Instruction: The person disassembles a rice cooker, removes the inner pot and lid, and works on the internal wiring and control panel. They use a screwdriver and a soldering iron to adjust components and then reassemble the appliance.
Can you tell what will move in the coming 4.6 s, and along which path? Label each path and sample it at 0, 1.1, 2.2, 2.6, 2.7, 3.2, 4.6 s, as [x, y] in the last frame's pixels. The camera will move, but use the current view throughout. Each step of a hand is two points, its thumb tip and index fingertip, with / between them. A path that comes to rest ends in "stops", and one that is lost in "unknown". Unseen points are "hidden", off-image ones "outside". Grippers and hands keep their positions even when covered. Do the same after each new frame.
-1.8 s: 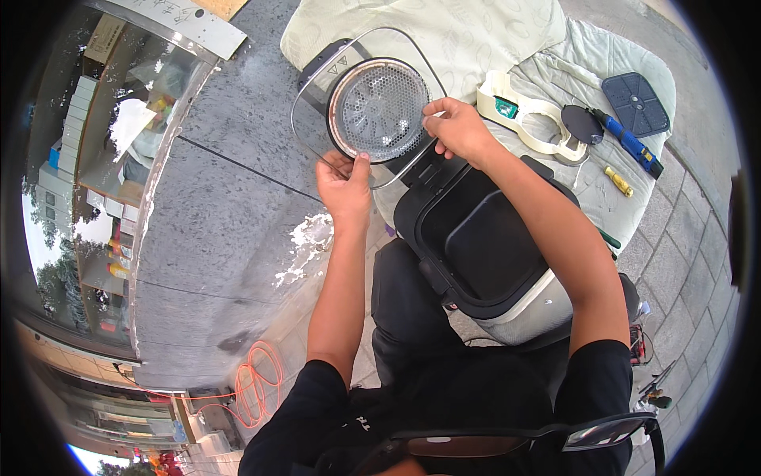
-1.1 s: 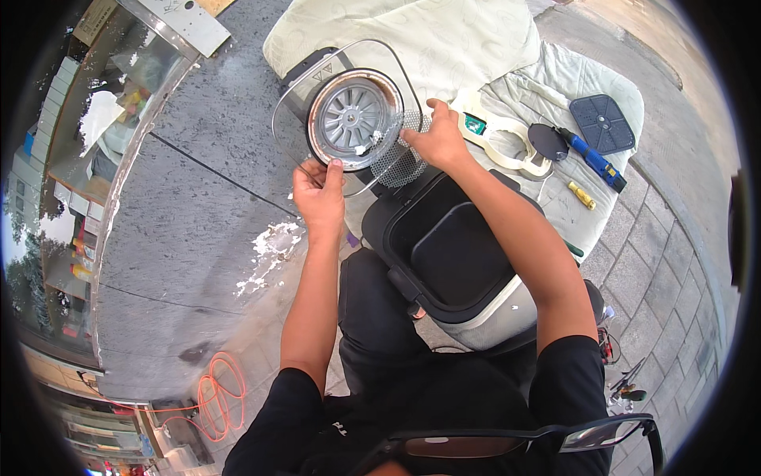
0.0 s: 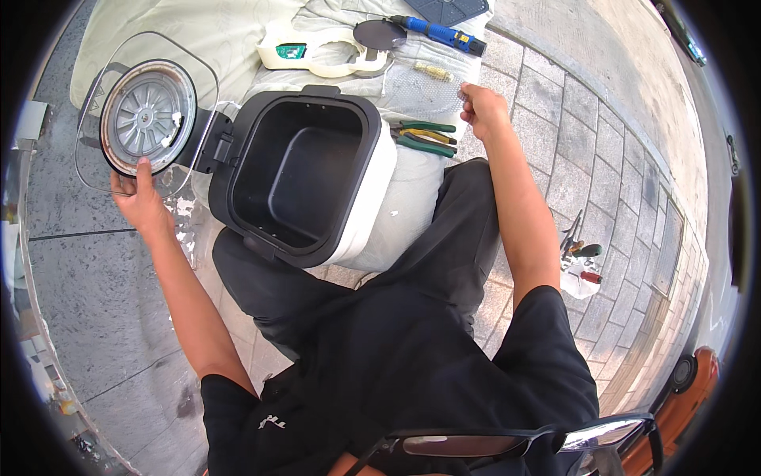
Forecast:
round perforated metal mesh guard: [422, 92] [413, 122] [420, 134] stops
blue electric screwdriver: [445, 36] [445, 36] [445, 36] [445, 36] [445, 36] [431, 34] [422, 36]
left hand: [144, 158]/[120, 160] [144, 170]/[122, 166] [157, 163]/[127, 165] [156, 160]/[127, 159] [155, 166]/[126, 166] [148, 195]/[119, 192] [160, 210]/[126, 209]
right hand: [461, 82]/[458, 85] [442, 116]/[450, 123] [446, 65]/[452, 65] [441, 77]/[444, 69] [435, 78]/[437, 70] [444, 50]/[453, 35] [447, 56]/[448, 35]

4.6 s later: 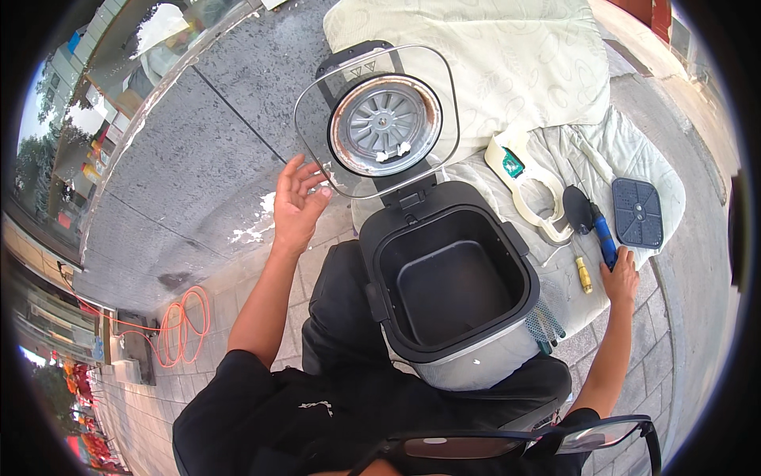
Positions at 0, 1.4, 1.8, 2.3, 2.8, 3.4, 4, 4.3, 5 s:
blue electric screwdriver: [604, 236] [444, 329] [449, 341] [462, 334] [472, 323] [466, 333] [483, 342] [505, 348] [523, 327]
glass cooker lid with metal fan housing: [382, 123] [399, 119] [401, 120] [399, 123] [398, 121] [398, 123] [397, 119] [395, 121] [385, 121]
left hand: [330, 191]/[302, 155] [387, 178]/[347, 135] [389, 177]/[349, 138] [388, 178]/[349, 140] [387, 178]/[349, 140] [387, 178]/[349, 140] [390, 173]/[354, 138] [389, 174]/[351, 139] [353, 170]/[328, 138]
right hand: [607, 266]/[620, 249] [450, 359]/[464, 332] [452, 384]/[466, 347] [463, 378]/[475, 338] [472, 370]/[494, 325] [473, 369]/[485, 347] [482, 375]/[499, 341] [505, 389]/[517, 354] [515, 368]/[525, 331]

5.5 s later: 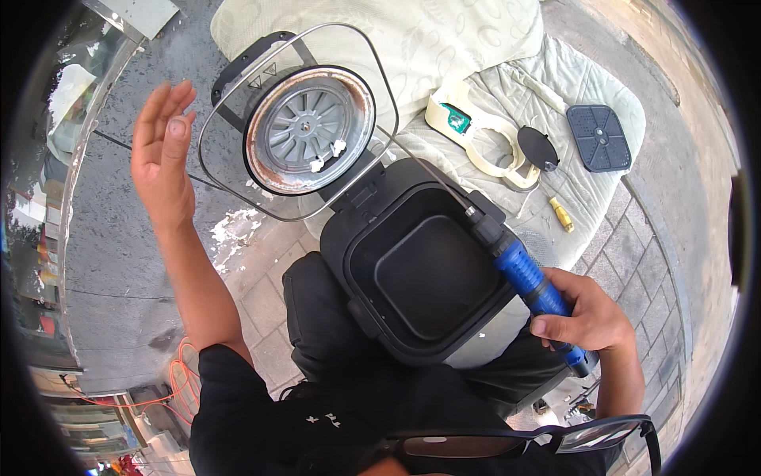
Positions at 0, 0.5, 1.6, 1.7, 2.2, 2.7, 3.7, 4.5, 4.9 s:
blue electric screwdriver: [530, 286] [519, 283] [522, 280] [522, 279] [521, 282] [528, 285] [538, 305] [521, 273] [524, 267]
left hand: [183, 116]/[168, 80] [272, 119]/[256, 38] [269, 116]/[259, 38] [269, 117]/[260, 39] [268, 114]/[259, 41] [331, 180]/[325, 150] [359, 143]/[358, 135] [183, 21]/[205, 34] [310, 67]/[273, 51]
right hand: [532, 331]/[526, 286] [520, 326]/[514, 287] [523, 322]/[515, 284] [525, 322]/[521, 283] [523, 325]/[518, 295] [526, 329]/[522, 297] [536, 346]/[529, 307] [521, 319]/[512, 285] [524, 315]/[514, 277]

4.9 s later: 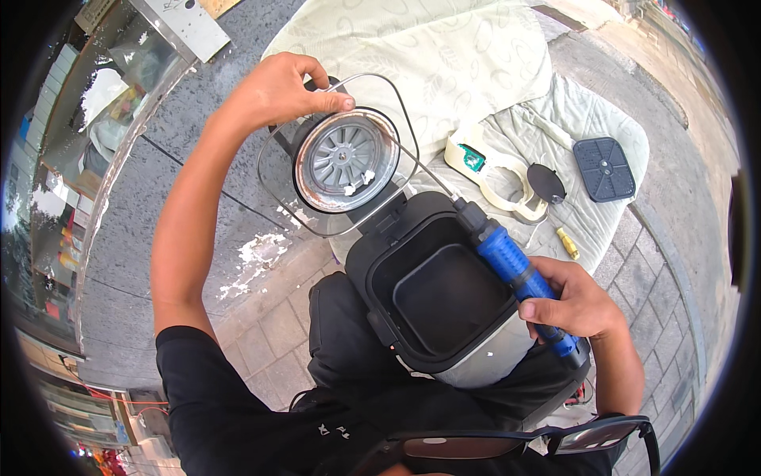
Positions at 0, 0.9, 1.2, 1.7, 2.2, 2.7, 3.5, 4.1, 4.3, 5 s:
blue electric screwdriver: [520, 274] [539, 260] [531, 250] [536, 266] [539, 265] [539, 267] [541, 265] [540, 264] [540, 264] [551, 256]
left hand: [349, 108]/[319, 92] [343, 125]/[325, 117] [351, 127]/[333, 119] stops
right hand: [520, 313]/[513, 286] [543, 303]/[541, 272] [531, 287]/[532, 267] [538, 313]/[537, 279] [541, 314]/[537, 278] [540, 312]/[536, 277] [541, 310]/[538, 276] [541, 308]/[537, 273] [541, 309]/[536, 274] [552, 303]/[558, 260]

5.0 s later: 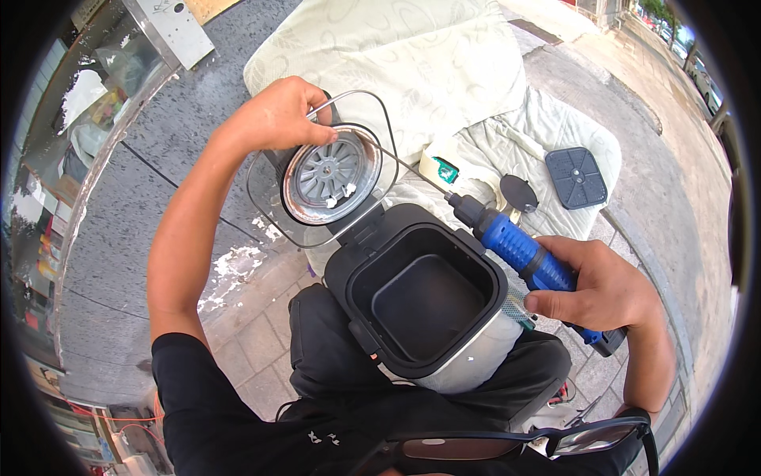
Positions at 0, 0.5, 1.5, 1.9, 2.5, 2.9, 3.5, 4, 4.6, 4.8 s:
blue electric screwdriver: [529, 262] [524, 262] [533, 274] [485, 301] [474, 315] [479, 316] [473, 313] [472, 314] [479, 318] [479, 318]
left hand: [328, 139]/[316, 128] [326, 139]/[317, 126] [302, 82]/[296, 80] [201, 176]/[202, 166] [244, 194]/[254, 177] [227, 192]/[253, 175] [302, 184]/[278, 160] stops
right hand: [532, 305]/[535, 265] [527, 305]/[526, 271] [537, 330]/[535, 287] [489, 349]/[485, 304] [475, 365]/[473, 313] [481, 371]/[480, 317] [474, 364]/[474, 314] [473, 362]/[472, 314] [477, 373]/[480, 335] [476, 374]/[481, 333]

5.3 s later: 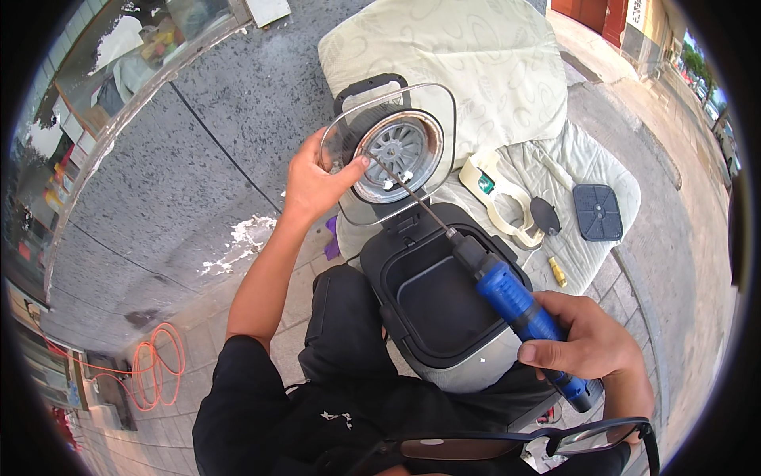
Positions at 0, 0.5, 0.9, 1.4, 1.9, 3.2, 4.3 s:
blue electric screwdriver: [518, 312] [521, 319] [518, 366] [579, 300] [573, 246] [553, 246] [553, 246]
left hand: [365, 162]/[335, 134] [341, 182]/[334, 174] [358, 180]/[386, 191] [334, 218]/[349, 243] [315, 242]/[323, 261] [312, 253]/[321, 274] [295, 256]/[301, 276]
right hand: [518, 355]/[516, 324] [525, 367]/[520, 329] [526, 414]/[520, 363] [573, 320]/[581, 299] [567, 261]/[582, 246] [421, 180]/[415, 143] [549, 186]/[551, 178]

